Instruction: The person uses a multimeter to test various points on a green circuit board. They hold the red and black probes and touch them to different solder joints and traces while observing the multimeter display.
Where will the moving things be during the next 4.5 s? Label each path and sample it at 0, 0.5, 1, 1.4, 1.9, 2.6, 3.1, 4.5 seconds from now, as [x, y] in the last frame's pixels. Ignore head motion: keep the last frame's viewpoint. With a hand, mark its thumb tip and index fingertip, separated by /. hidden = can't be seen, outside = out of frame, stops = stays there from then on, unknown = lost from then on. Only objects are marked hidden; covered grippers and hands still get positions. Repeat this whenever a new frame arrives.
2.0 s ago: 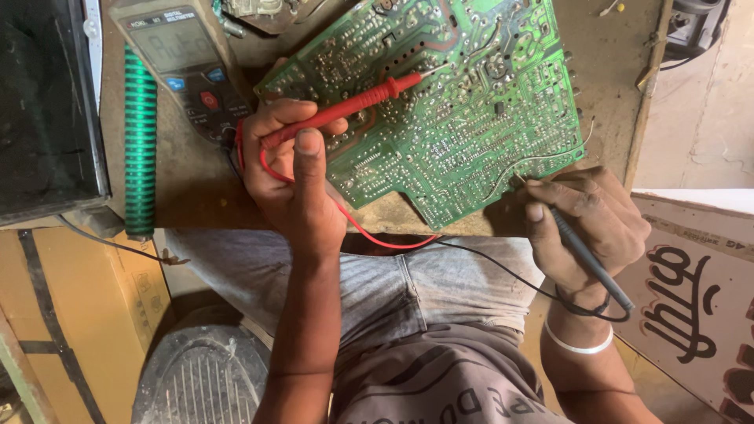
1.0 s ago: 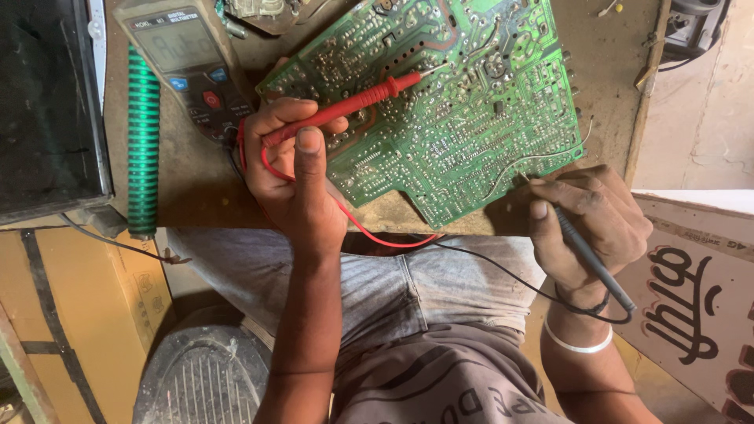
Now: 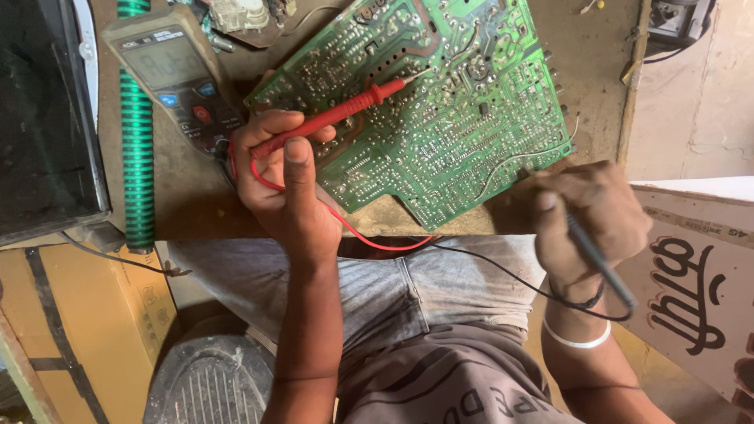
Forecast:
black multimeter probe: [582, 239] [574, 240] [570, 239] [572, 239] [580, 239] [565, 242] [570, 241] [578, 236]

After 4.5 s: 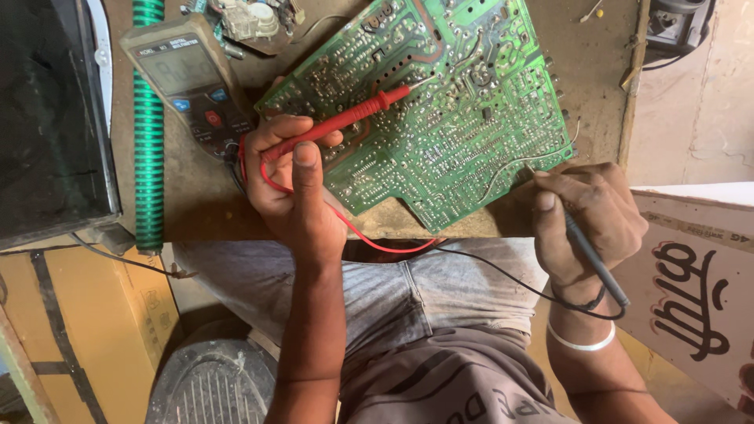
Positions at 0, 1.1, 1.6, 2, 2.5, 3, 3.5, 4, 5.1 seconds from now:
black multimeter probe: [578, 238] [579, 231] [593, 229] [573, 231] [574, 231] [631, 223] [584, 219] [558, 243] [646, 211]
thin curved piece of solder wire: [540, 157] [540, 157] [540, 157] [540, 157] [540, 157] [540, 157] [549, 158] [532, 213] hidden
right hand: [539, 184]/[541, 178] [535, 179]/[544, 167] [556, 171]/[559, 162] [548, 178]/[550, 171] [543, 180]/[548, 168] [616, 174]/[632, 140] [524, 189]/[575, 164] [502, 229]/[545, 210] [661, 189]/[677, 111]

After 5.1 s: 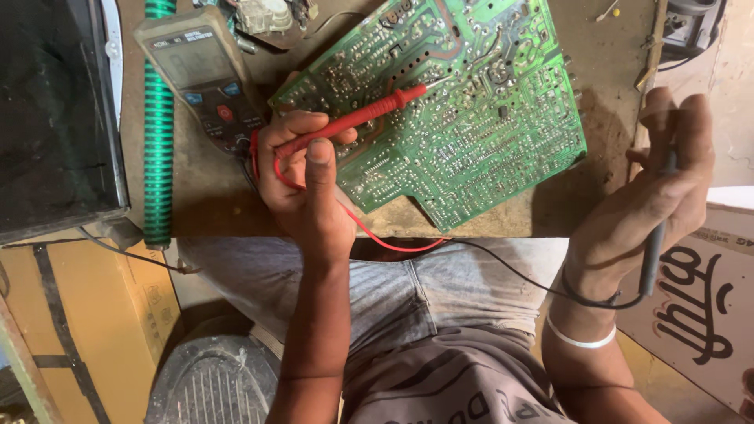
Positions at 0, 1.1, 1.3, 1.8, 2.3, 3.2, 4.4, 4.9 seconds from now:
black multimeter probe: [660, 212] [626, 240] [629, 237] [615, 239] [621, 238] [611, 244] hidden hidden
right hand: [678, 190]/[694, 112] [589, 180]/[570, 183] [583, 179]/[569, 184] [575, 179]/[580, 189] [579, 187]/[576, 185] [565, 182]/[565, 187] [463, 282]/[455, 259] [482, 262]/[486, 245]

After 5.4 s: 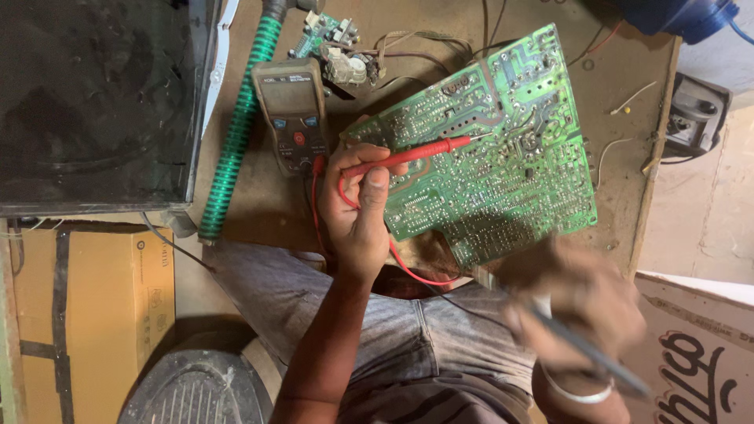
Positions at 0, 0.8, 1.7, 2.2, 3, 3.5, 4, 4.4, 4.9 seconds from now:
black multimeter probe: [563, 333] [527, 270] [546, 281] [576, 267] [557, 247] [555, 242] [553, 241] [549, 238] [548, 228]
left hand: [382, 171]/[381, 154] [380, 162]/[378, 145] [381, 174]/[377, 156] [383, 174]/[380, 159] [357, 178]/[374, 157] [359, 175]/[377, 158] [365, 175]/[380, 157] [362, 179]/[380, 156] [363, 181]/[379, 157]
right hand: [513, 257]/[527, 251] [481, 231]/[497, 226] [503, 242]/[516, 237] [536, 224]/[580, 235] [532, 225]/[562, 215] [529, 221]/[557, 211] [526, 219]/[554, 212] [520, 216]/[543, 213] [528, 219]/[537, 199]

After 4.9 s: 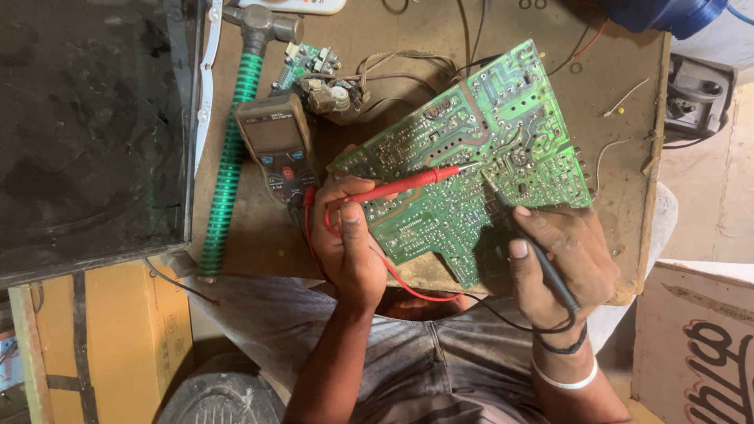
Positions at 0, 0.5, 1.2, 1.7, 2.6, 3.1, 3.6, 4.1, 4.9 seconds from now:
red multimeter probe: [408, 183] [409, 184] [414, 182] [416, 184] [416, 183] [415, 182] [417, 180] [418, 180] [429, 181]
black multimeter probe: [531, 241] [542, 231] [601, 243] [564, 221] [551, 213] [545, 212] [546, 206] [546, 208] [538, 212]
left hand: [350, 209]/[366, 182] [353, 209]/[369, 185] [350, 206]/[369, 186] [355, 206]/[373, 188] [355, 207]/[374, 187] [356, 205]/[372, 186] [356, 204]/[373, 183] [357, 204]/[372, 183] [377, 204]/[386, 186]
right hand: [512, 233]/[519, 213] [527, 229]/[541, 204] [581, 229]/[595, 206] [545, 221]/[563, 195] [528, 222]/[541, 194] [534, 236]/[536, 201] [544, 233]/[539, 201] [544, 240]/[539, 206] [534, 247]/[526, 228]

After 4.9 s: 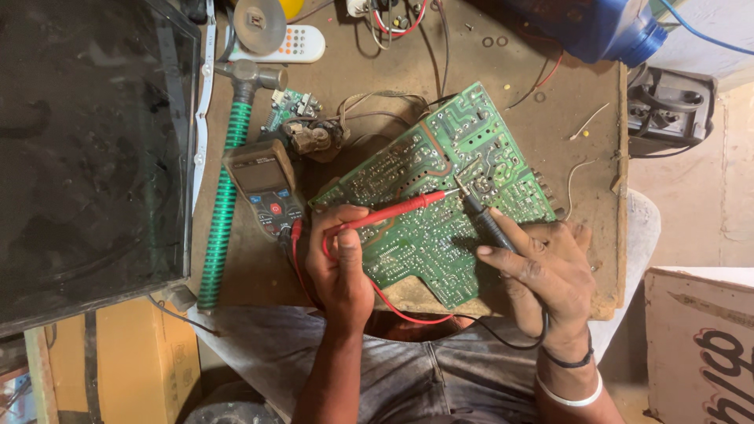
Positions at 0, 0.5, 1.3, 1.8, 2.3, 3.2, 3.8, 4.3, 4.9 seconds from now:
black multimeter probe: [497, 233] [497, 236] [565, 265] [527, 252] [534, 261] [514, 269] [510, 262] [512, 259] [514, 256]
left hand: [347, 234]/[359, 216] [373, 233]/[370, 221] [367, 233]/[365, 218] [357, 237]/[356, 220] [356, 234]/[355, 217] [345, 240]/[351, 219] [344, 236]/[345, 217] stops
right hand: [496, 267]/[487, 249] [495, 272]/[483, 260] [565, 303]/[560, 275] [522, 262]/[538, 254] [528, 261]/[541, 249] [503, 268]/[512, 257] [500, 260]/[507, 253] [501, 252]/[507, 245] [497, 264]/[504, 241]

